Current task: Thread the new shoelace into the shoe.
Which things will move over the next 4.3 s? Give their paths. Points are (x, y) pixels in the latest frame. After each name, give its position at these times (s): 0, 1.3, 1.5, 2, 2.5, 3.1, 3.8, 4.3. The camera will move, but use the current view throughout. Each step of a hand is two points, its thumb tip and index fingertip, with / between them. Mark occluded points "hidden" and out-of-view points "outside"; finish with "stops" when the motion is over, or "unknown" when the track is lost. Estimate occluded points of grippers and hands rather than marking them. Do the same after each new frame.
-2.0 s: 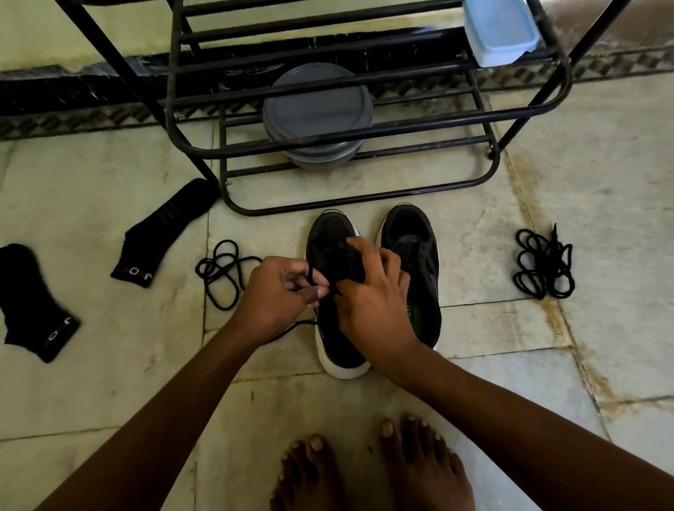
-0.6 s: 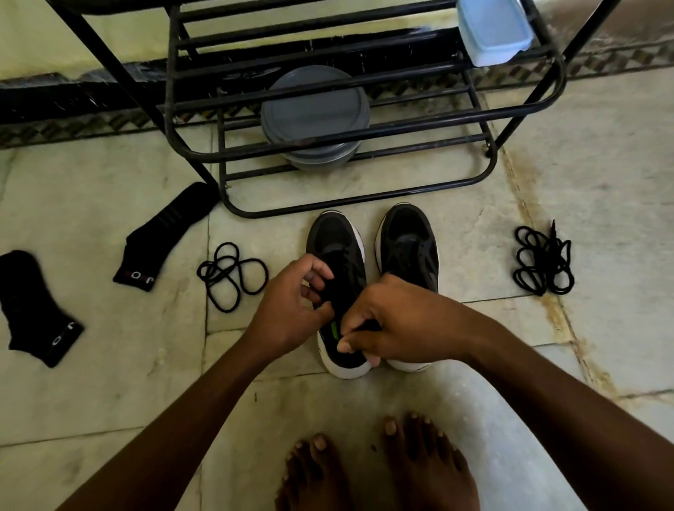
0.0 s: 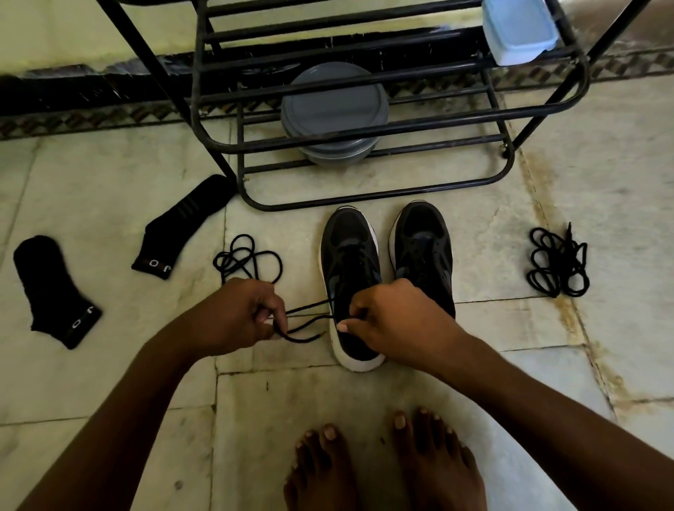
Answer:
black sneaker lace: (307, 316) (360, 276) (370, 251) (370, 264) (368, 266) (364, 272) stops
left hand: (279, 334)/(286, 332) (370, 283)/(379, 244) (366, 236)/(362, 240) (355, 243)/(349, 228) (364, 287)/(362, 281) (361, 285)/(362, 274) (363, 285)/(364, 274) (359, 280)/(364, 278)
right hand: (336, 321)/(352, 318) (410, 231)/(396, 227) (421, 235)/(409, 238) (403, 261)/(397, 258) (399, 264)/(399, 256) (380, 271)/(376, 253) (377, 269)/(375, 260) (371, 271)/(376, 264)

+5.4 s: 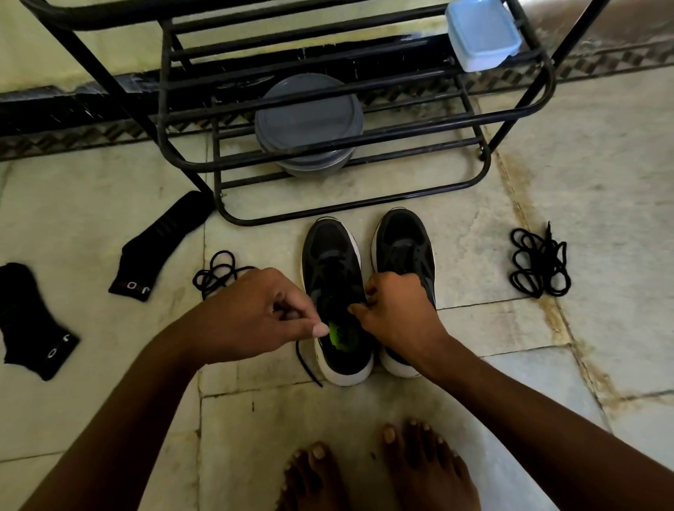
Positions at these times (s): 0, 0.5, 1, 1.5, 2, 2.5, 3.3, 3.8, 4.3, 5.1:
black sneaker lace: (333, 302) (331, 306) (321, 302) (332, 291) (344, 286) (346, 287) (339, 293) stops
left hand: (329, 326)/(322, 336) (302, 289)/(299, 300) (297, 289)/(296, 298) (328, 277)/(330, 288) (339, 294)/(333, 294) (339, 293)/(328, 282) (236, 303)/(241, 300) (217, 310)/(217, 312) (218, 311)/(218, 311) (313, 304)/(321, 287)
right hand: (351, 303)/(370, 304) (334, 310)/(360, 313) (323, 303)/(338, 313) (346, 311)/(357, 305) (360, 279)/(358, 279) (362, 282)/(357, 282) (432, 269)/(426, 270) (462, 265)/(451, 266) (463, 266)/(450, 267) (360, 303)/(348, 283)

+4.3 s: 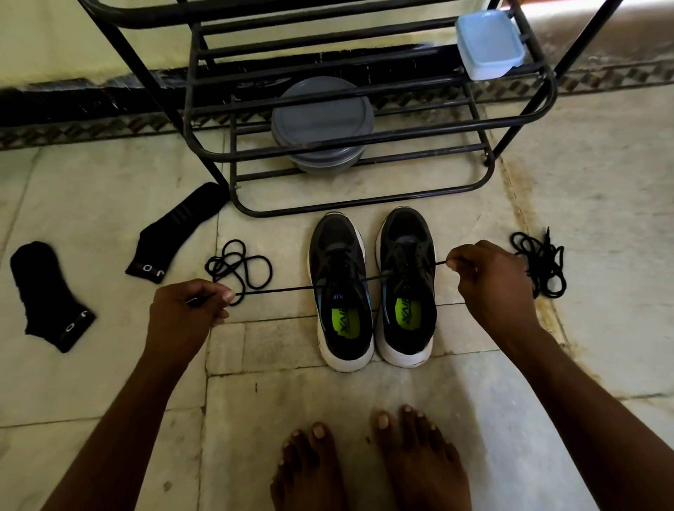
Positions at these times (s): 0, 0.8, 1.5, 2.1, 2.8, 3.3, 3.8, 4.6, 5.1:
black sneaker lace: (342, 282) (340, 280) (341, 287) (341, 278) (343, 280) (342, 285) (339, 274) (349, 260) (345, 273)
left hand: (229, 292)/(229, 293) (318, 292)/(327, 276) (316, 296)/(316, 302) (329, 286)/(340, 281) (342, 283)/(340, 274) (311, 287)/(315, 292) (336, 248)/(338, 253) (350, 259)/(351, 271) (351, 287)/(336, 278)
right hand: (462, 262)/(449, 263) (362, 292)/(352, 273) (362, 300)/(369, 303) (353, 274)/(344, 270) (349, 278)/(347, 283) (381, 280)/(374, 283) (349, 306)/(335, 300) (357, 262)/(352, 249) (353, 272)/(350, 267)

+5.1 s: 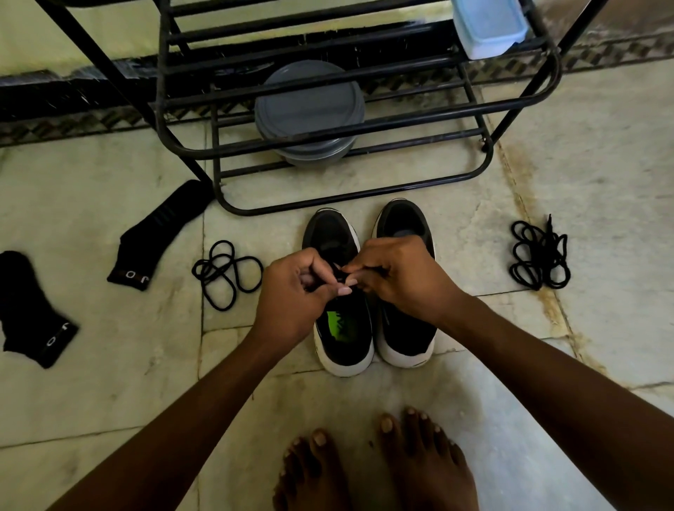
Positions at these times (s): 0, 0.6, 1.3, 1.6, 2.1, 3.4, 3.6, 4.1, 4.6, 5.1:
black sneaker lace: (340, 274) (331, 278) (333, 278) (336, 285) (336, 285) (329, 282) (322, 275) hidden hidden hidden
black spare shoelace: (223, 273) (223, 273) (223, 273) (223, 273) (223, 273) (223, 273) (223, 273) (220, 275) (233, 284) (239, 284)
left hand: (347, 289)/(332, 280) (332, 271)/(321, 252) (307, 271)/(283, 250) (296, 290)/(289, 276) (291, 292)/(291, 279) (327, 316)/(310, 290) (279, 294)/(277, 290) (211, 291)/(211, 290) (218, 294)/(224, 289) (160, 339)/(162, 321)
right hand: (349, 273)/(346, 267) (345, 269)/(345, 265) (361, 274)/(357, 274) (380, 275)/(373, 280) (390, 275)/(382, 281) (355, 309)/(345, 278) (355, 301)/(333, 268) (278, 289)/(270, 273) (263, 289)/(231, 259) (263, 246)/(262, 251)

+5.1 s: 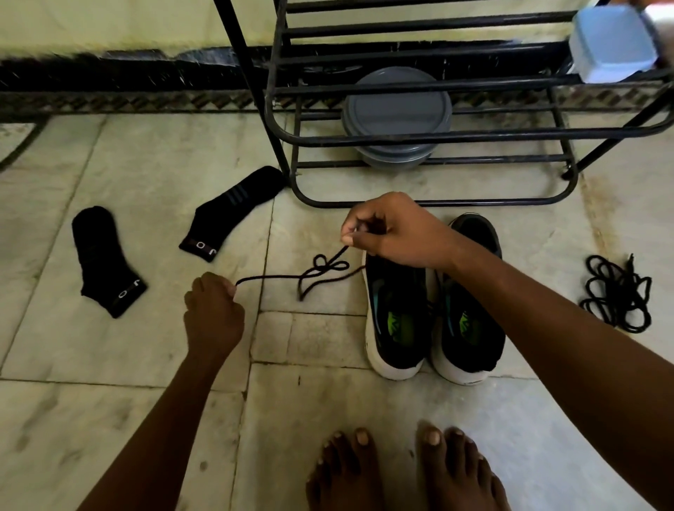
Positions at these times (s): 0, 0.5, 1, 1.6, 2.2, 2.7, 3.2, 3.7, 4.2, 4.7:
black spare shoelace: (319, 269) (323, 252) (303, 261) (340, 277) (308, 263) (294, 276) (306, 278) (344, 248) (303, 288) (294, 291)
left hand: (223, 310)/(227, 293) (254, 276)/(269, 272) (211, 305)/(214, 290) (334, 277)/(335, 270) (344, 299)/(339, 250) (239, 283)/(246, 286) (297, 253)/(313, 279) (355, 263)/(363, 271) (283, 286)/(281, 276) (306, 327)/(286, 328)
right hand: (347, 237)/(344, 241) (339, 268)/(319, 228) (349, 247)/(348, 255) (342, 243)/(339, 249) (331, 248)/(326, 251) (352, 233)/(343, 236) (367, 213)/(351, 212) (359, 210)/(340, 207) (345, 227)/(335, 225) (343, 260)/(325, 261)

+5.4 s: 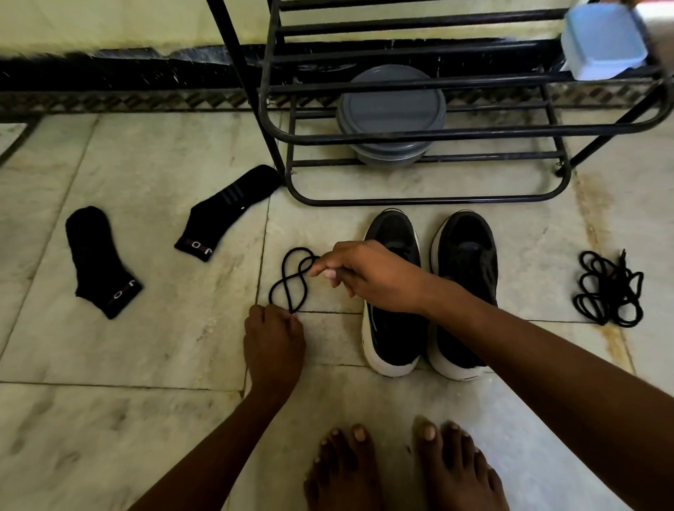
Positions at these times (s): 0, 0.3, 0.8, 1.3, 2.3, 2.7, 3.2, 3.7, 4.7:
black spare shoelace: (294, 280) (291, 275) (293, 264) (323, 264) (341, 266) (338, 271) (335, 261) (335, 258) (291, 323)
left hand: (291, 319)/(285, 318) (296, 302)/(284, 309) (278, 295)/(272, 300) (287, 282)/(307, 269) (329, 266)/(326, 258) (320, 262)/(323, 258) (318, 263)/(318, 258) (337, 272)/(328, 265) (287, 260)/(303, 265)
right hand: (328, 268)/(312, 271) (329, 269)/(317, 272) (332, 266)/(318, 268) (340, 251)/(335, 255) (344, 252)/(337, 240) (331, 255)/(324, 252) (333, 275)/(331, 277) (332, 270)/(335, 282) (316, 339)/(317, 340)

